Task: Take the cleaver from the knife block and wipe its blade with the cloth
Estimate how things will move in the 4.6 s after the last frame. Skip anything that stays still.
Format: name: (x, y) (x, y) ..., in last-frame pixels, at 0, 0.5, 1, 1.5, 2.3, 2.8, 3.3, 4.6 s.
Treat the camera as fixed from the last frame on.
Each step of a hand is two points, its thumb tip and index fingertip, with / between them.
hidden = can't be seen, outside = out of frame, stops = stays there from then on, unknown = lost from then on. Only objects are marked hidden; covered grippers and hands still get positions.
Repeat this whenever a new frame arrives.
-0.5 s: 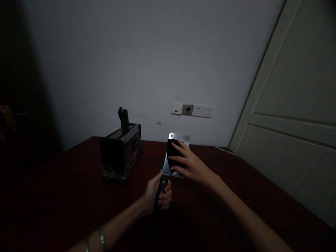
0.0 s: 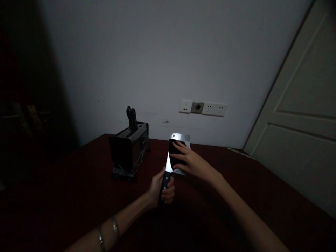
right hand: (176, 167)/(169, 156) (174, 168)/(168, 156) (169, 167)/(166, 155) (171, 169)/(167, 155) stops

